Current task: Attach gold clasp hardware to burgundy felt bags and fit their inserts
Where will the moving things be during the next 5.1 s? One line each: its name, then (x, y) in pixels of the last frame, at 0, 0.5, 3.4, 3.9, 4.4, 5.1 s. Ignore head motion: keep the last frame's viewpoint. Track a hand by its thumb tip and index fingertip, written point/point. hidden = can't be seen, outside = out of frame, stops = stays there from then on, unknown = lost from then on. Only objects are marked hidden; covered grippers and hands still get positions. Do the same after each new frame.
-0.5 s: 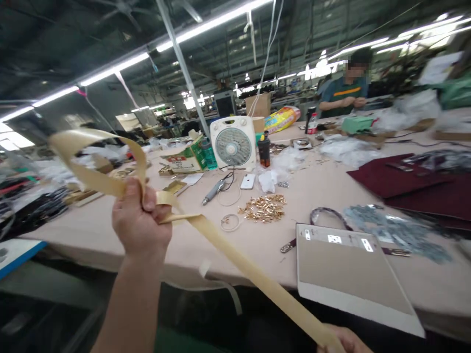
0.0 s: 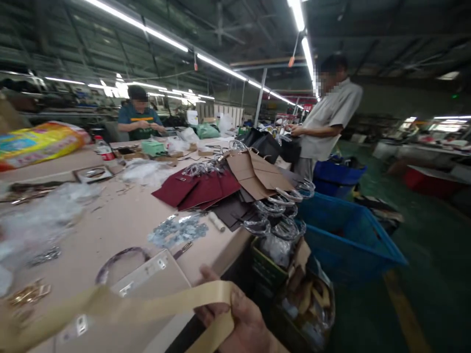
beige-backed bag panel with burgundy handle: (125, 319) (125, 319) (125, 319) (125, 319) (130, 339) (134, 328)
tan tape backing strip: (173, 302) (289, 289) hidden hidden hidden hidden
right hand: (232, 303)/(214, 284) (276, 292)/(267, 294) unknown

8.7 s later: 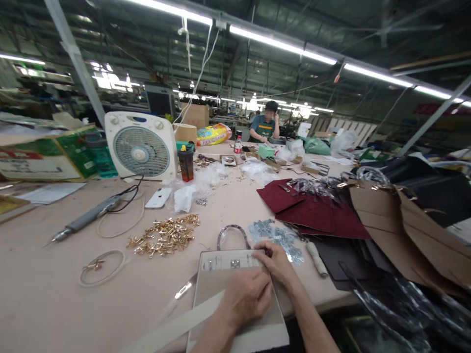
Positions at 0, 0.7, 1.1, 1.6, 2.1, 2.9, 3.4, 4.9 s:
long off-white tape strip: (180, 325) (216, 261) (173, 346) (167, 339) (157, 342) (152, 347) (152, 346) (158, 342)
left hand: (269, 286)/(267, 292) (215, 257)/(210, 242) (262, 290)/(267, 269) (265, 300)/(271, 267) (261, 297)/(270, 292) (261, 285)/(258, 297) (263, 317)/(265, 319) (259, 296)/(266, 294)
right hand: (255, 253)/(254, 251) (258, 250)/(255, 248) (296, 250)/(290, 243) (275, 298)/(270, 280) (267, 296)/(264, 298) (268, 292)/(264, 299) (271, 265)/(268, 266) (234, 250)/(232, 250)

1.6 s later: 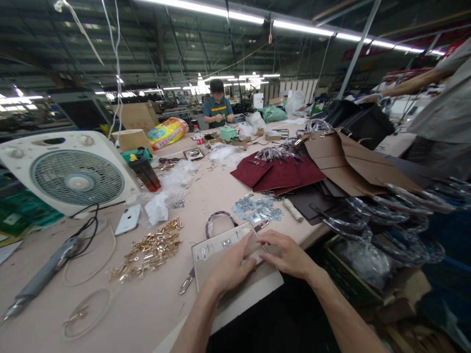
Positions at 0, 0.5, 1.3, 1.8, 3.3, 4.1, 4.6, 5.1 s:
long off-white tape strip: (177, 335) (169, 343) (165, 349) (168, 348) (170, 343) outside stops
left hand: (256, 261)/(255, 233) (252, 260)/(258, 253) (250, 251)/(251, 261) (258, 274)/(261, 274) (250, 260)/(255, 256) (244, 271)/(244, 234) (243, 265)/(251, 261) (242, 257)/(247, 263)
right hand: (262, 255)/(255, 244) (257, 256)/(255, 260) (256, 254)/(255, 260) (252, 232)/(250, 234) (220, 235)/(218, 235) (246, 260)/(238, 258) (252, 259)/(248, 263) (249, 261)/(246, 267)

